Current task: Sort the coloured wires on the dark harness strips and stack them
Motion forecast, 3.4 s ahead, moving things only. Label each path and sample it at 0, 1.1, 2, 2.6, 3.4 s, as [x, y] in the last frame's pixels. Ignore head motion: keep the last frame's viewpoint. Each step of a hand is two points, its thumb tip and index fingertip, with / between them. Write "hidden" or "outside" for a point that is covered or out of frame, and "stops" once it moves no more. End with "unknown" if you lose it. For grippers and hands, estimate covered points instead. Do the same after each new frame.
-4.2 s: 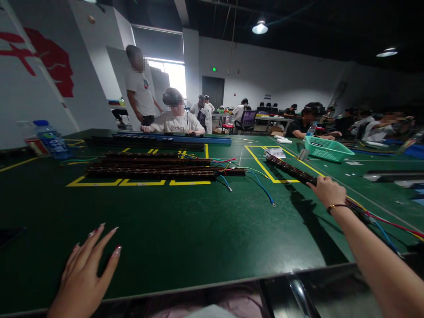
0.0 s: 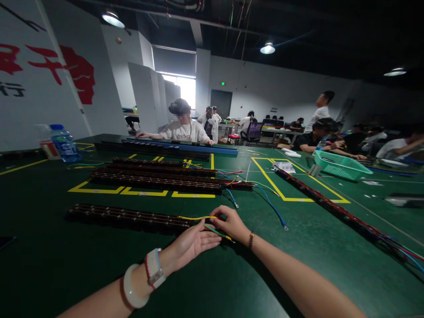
short dark harness strip with yellow and green wires: [131, 217] [135, 217] [142, 211] [139, 214] [136, 217]
left hand: [209, 220]/[216, 228] [207, 226]/[208, 238] [208, 224]/[206, 234] [209, 261]/[188, 304] [213, 250]/[213, 279]
right hand: [212, 219]/[212, 218] [203, 206]/[206, 205] [210, 255]/[201, 250] [208, 270]/[204, 268] [203, 226]/[204, 224]

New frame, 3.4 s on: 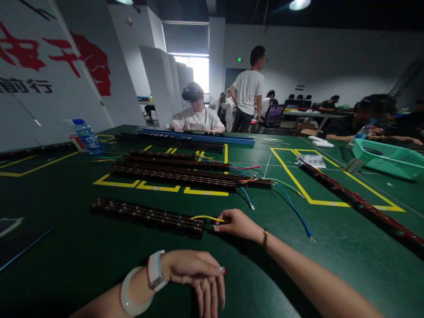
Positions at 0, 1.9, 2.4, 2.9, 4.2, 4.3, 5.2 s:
short dark harness strip with yellow and green wires: [147, 217] [140, 224] [138, 223] [140, 224] [147, 221] [149, 222] [148, 225]
left hand: [224, 268]/[224, 301] [219, 232]/[227, 236] [219, 233]/[226, 237] [220, 230]/[226, 239] [211, 242]/[205, 255] [210, 243]/[203, 255] [224, 231]/[233, 239]

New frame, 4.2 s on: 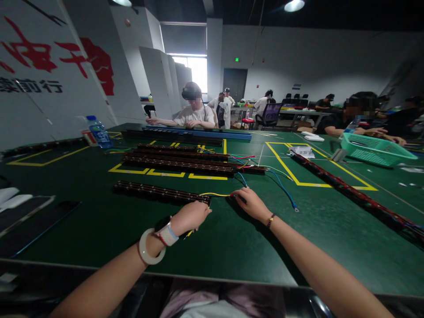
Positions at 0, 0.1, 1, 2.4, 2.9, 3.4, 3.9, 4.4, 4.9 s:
left hand: [213, 210]/[209, 220] [213, 210]/[207, 220] [224, 199]/[231, 207] [219, 194]/[227, 204] [222, 200]/[225, 205] [225, 201]/[226, 210] [223, 204]/[216, 216] [230, 206]/[230, 210] [222, 198]/[227, 202]
right hand: [237, 197]/[232, 195] [236, 198]/[232, 196] [221, 201]/[221, 202] [233, 199]/[233, 202] [234, 189]/[235, 190] [241, 188]/[237, 186] [233, 196]/[232, 193] [231, 201]/[232, 202] [226, 214]/[226, 212]

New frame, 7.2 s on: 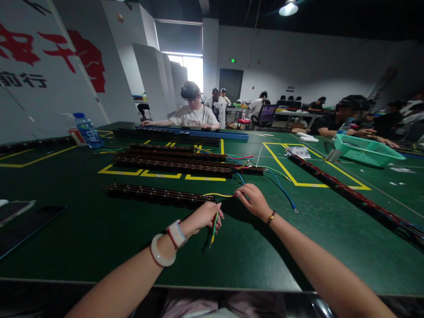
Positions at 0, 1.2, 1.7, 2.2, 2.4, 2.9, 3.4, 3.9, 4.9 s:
short dark harness strip with yellow and green wires: [161, 196] [163, 192] [154, 173] [142, 170] stops
long dark harness strip with red and blue wires and black end box: [338, 186] [338, 186] [338, 186] [338, 186] [338, 186] [341, 188] [344, 186] [334, 151] [132, 193]
left hand: [224, 202]/[223, 216] [219, 203]/[214, 214] [212, 195]/[210, 208] [208, 191]/[211, 198] [210, 189]/[212, 194] [212, 189]/[214, 193] [213, 190]/[214, 195] [217, 196]/[219, 200] [220, 244]/[223, 227]
right hand: [238, 193]/[236, 195] [214, 197]/[211, 193] [180, 179]/[187, 174] [199, 175]/[199, 164] [264, 167]/[265, 158] [353, 204]/[373, 210] [364, 203]/[373, 202] [363, 168]/[362, 162] [162, 202]/[161, 193]

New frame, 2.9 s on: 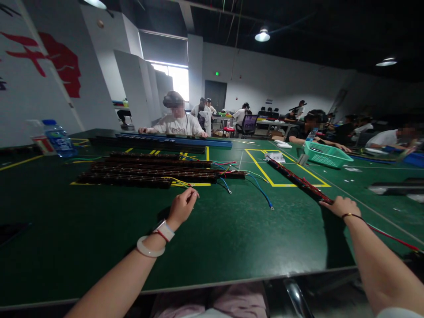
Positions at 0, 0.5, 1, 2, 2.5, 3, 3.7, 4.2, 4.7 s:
long dark harness strip with red and blue wires and black end box: [307, 187] [308, 185] [293, 156] [116, 202] [124, 201] [130, 199] [141, 199] [138, 199] [137, 199]
left hand: [197, 194]/[199, 198] [198, 195]/[199, 199] [202, 200]/[203, 204] [202, 241]/[206, 225] [218, 240]/[217, 244] [235, 288]/[223, 272] [215, 212]/[217, 224] [212, 210]/[219, 225] [209, 207]/[213, 208]
right hand: [318, 200]/[332, 204] [325, 198]/[331, 197] [316, 169]/[317, 164] [146, 211]/[145, 201] [207, 199]/[207, 196] [187, 221]/[191, 204] [211, 202]/[213, 202] [211, 210]/[214, 211] [213, 209]/[215, 213]

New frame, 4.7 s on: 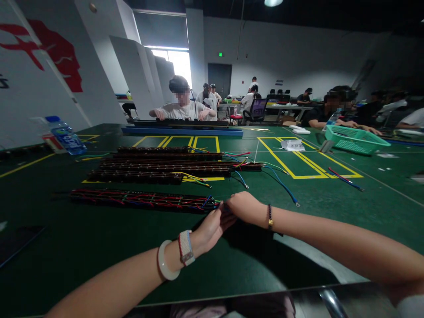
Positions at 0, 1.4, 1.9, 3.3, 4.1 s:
left hand: [226, 205]/[231, 206] [227, 206]/[230, 212] [227, 204]/[232, 211] [228, 208]/[232, 215] [232, 217]/[232, 224]
right hand: [231, 206]/[233, 210] [235, 188]/[237, 190] [247, 223]/[234, 216] [234, 199]/[227, 195] [242, 194]/[236, 181]

